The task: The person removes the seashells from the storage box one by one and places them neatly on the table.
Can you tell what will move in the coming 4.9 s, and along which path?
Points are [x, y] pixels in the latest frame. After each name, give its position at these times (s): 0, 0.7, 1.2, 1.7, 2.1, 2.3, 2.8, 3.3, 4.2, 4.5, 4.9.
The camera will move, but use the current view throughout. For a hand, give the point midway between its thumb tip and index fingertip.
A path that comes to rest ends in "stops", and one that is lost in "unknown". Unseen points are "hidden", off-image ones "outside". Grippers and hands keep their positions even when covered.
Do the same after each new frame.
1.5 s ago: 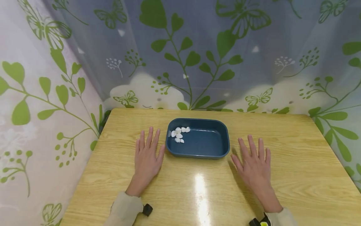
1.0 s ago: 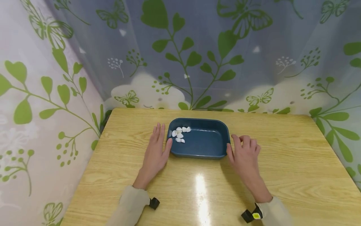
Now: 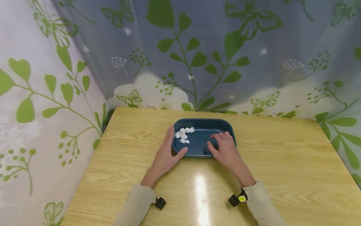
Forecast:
white seashell: [184, 136] [184, 136] [184, 136] [184, 136] [191, 138] [192, 138] [193, 140] [194, 143] stops
right hand: [207, 140] [192, 133] [186, 136] [186, 135] [190, 136] [191, 136] [193, 139] stops

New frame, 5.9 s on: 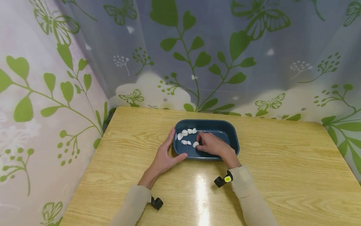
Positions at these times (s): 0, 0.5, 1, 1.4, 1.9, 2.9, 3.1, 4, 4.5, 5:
white seashell: [196, 144] [196, 145] [196, 145] [196, 145] [198, 145] [199, 153] [197, 159] [188, 172] [186, 175] [186, 175]
right hand: [195, 143] [196, 143] [196, 144] [196, 143] [198, 144] [200, 152] [198, 157] [190, 169] [188, 171] [188, 172]

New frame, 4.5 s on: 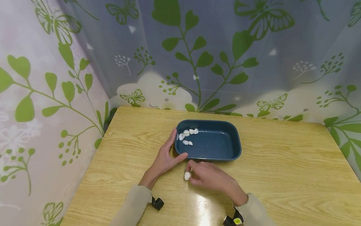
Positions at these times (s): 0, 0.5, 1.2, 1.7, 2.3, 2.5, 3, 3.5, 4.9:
right hand: [189, 172] [189, 172] [189, 173] [189, 173] [189, 171] [189, 171] [195, 163] [195, 149] [188, 141]

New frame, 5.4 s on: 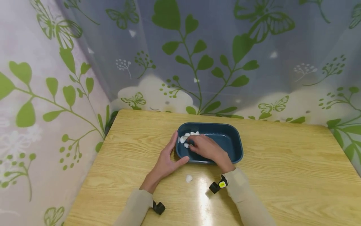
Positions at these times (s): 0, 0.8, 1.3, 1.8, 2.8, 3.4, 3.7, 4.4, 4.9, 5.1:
white seashell: [186, 146] [187, 148] [189, 148] [190, 150] [190, 149] [190, 150] [191, 150] [193, 149] [195, 150] [197, 152]
right hand: [187, 143] [187, 146] [188, 147] [189, 148] [191, 148] [191, 149] [191, 149] [193, 148] [195, 149] [198, 150]

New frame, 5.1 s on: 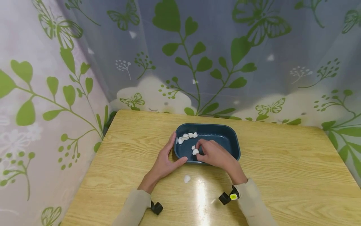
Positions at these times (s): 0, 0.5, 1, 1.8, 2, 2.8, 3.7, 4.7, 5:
white seashell: [195, 152] [197, 154] [200, 158] [200, 169] [199, 171] [196, 182] stops
right hand: [196, 150] [198, 152] [200, 157] [200, 167] [200, 170] [196, 178] [195, 176] [201, 156] [201, 148]

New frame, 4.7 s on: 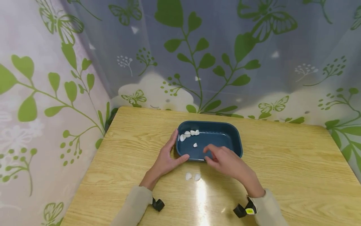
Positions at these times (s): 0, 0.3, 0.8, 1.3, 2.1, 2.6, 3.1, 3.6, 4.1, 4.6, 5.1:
white seashell: [193, 132] [193, 132] [193, 132] [193, 132] [193, 134] [193, 139] [194, 139] [194, 139] [196, 139] [197, 140] [199, 141]
right hand: [203, 154] [202, 146] [197, 136] [194, 134] [192, 138] [193, 138] [200, 137] [193, 137] [194, 138] [195, 139] [198, 140]

